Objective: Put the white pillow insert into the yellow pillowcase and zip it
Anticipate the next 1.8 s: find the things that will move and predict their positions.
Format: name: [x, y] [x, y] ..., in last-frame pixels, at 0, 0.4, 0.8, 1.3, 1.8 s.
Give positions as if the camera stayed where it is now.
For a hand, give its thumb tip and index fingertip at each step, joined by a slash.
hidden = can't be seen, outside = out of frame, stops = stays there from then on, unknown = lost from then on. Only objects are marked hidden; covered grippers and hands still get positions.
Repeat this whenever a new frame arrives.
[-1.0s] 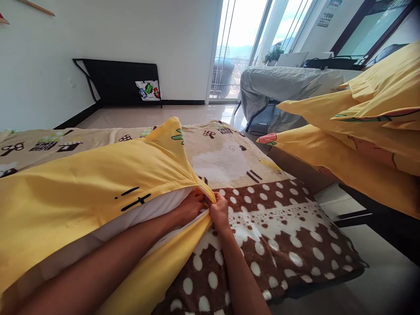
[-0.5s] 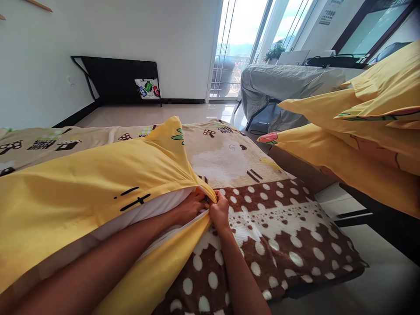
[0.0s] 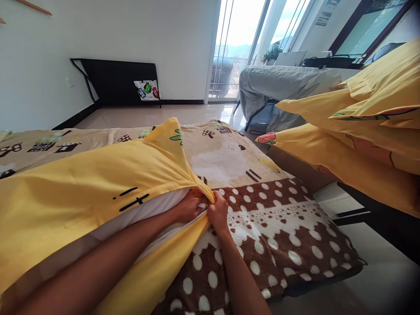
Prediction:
white pillow insert: [121, 223] [120, 224] [122, 228] [127, 232] [129, 231]
left hand: [202, 208]/[210, 207] [200, 202]/[207, 198] [208, 197]/[214, 198] [210, 192]/[208, 195] [210, 198]/[211, 198]

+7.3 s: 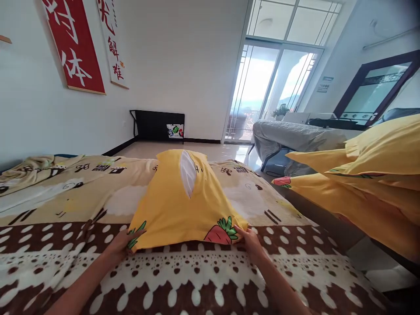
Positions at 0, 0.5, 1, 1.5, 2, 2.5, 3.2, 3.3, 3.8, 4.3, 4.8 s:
yellow carrot-print pillowcase: [182, 206] [183, 197] [181, 202] [181, 197] [181, 198] [179, 194] [181, 196] stops
left hand: [148, 228]/[144, 228] [156, 218]/[153, 214] [160, 238]/[159, 232] [163, 216]/[158, 213] [162, 213]/[154, 209] [160, 213]/[155, 207] [161, 219]/[157, 211] [160, 221]/[157, 214] [141, 224]/[139, 219] [137, 237]/[130, 228] [156, 235]/[164, 235]

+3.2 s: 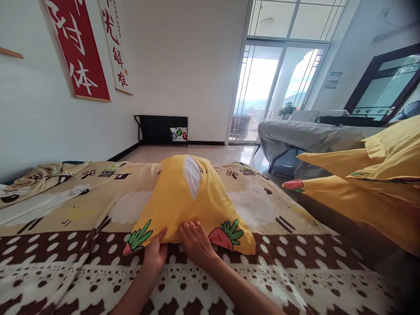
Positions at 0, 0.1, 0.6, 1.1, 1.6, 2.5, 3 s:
left hand: [166, 229]/[162, 220] [165, 231]/[161, 223] [145, 234]/[143, 229] [141, 249]/[134, 240] [161, 246]/[170, 247] [181, 244]/[187, 243] [199, 238]/[200, 239]
right hand: [184, 233]/[180, 224] [177, 230]/[176, 226] [177, 234]/[177, 235] [181, 239]/[177, 242] [201, 234]/[197, 229] [217, 235]/[215, 240] [216, 239]/[213, 238]

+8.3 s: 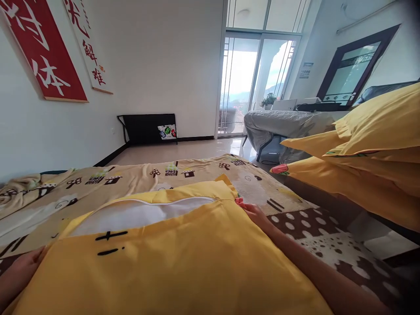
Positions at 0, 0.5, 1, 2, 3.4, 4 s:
yellow carrot-print pillowcase: [161, 255] [162, 242] [177, 235] [169, 210] [163, 201] [161, 199]
white pillow insert: [141, 215] [152, 219] [170, 211] [139, 228] [168, 217] [164, 220]
right hand: [235, 205]/[238, 214] [234, 212]/[234, 220] [209, 170]/[210, 167] [217, 174]/[218, 170] [210, 202]/[214, 206] [213, 192]/[211, 195]

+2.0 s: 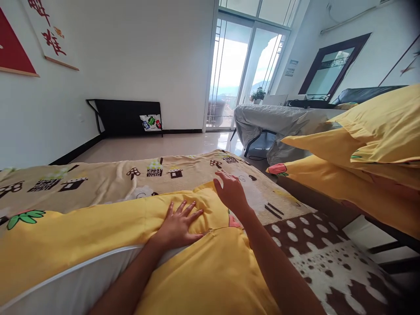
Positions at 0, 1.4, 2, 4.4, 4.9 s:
yellow carrot-print pillowcase: [148, 233] [138, 222] [133, 225] stops
white pillow insert: [92, 280] [143, 254] [138, 255] [116, 259] [113, 263]
left hand: [204, 235]/[204, 211] [193, 247]/[203, 245] [200, 231]/[205, 225] [205, 212]/[206, 202] [206, 207]/[208, 202]
right hand: [213, 180]/[212, 173] [204, 216]/[209, 223] [208, 206]/[206, 209] [216, 202]/[208, 195] [217, 203]/[208, 193]

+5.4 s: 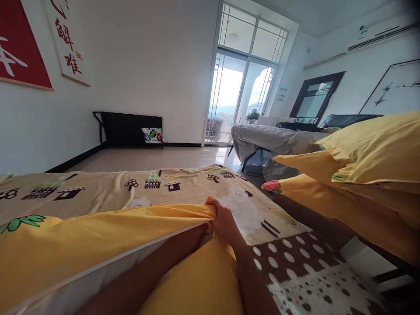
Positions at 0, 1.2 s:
white pillow insert: [105, 277] [117, 278]
left hand: [210, 233]/[214, 221] [205, 243]/[216, 229]

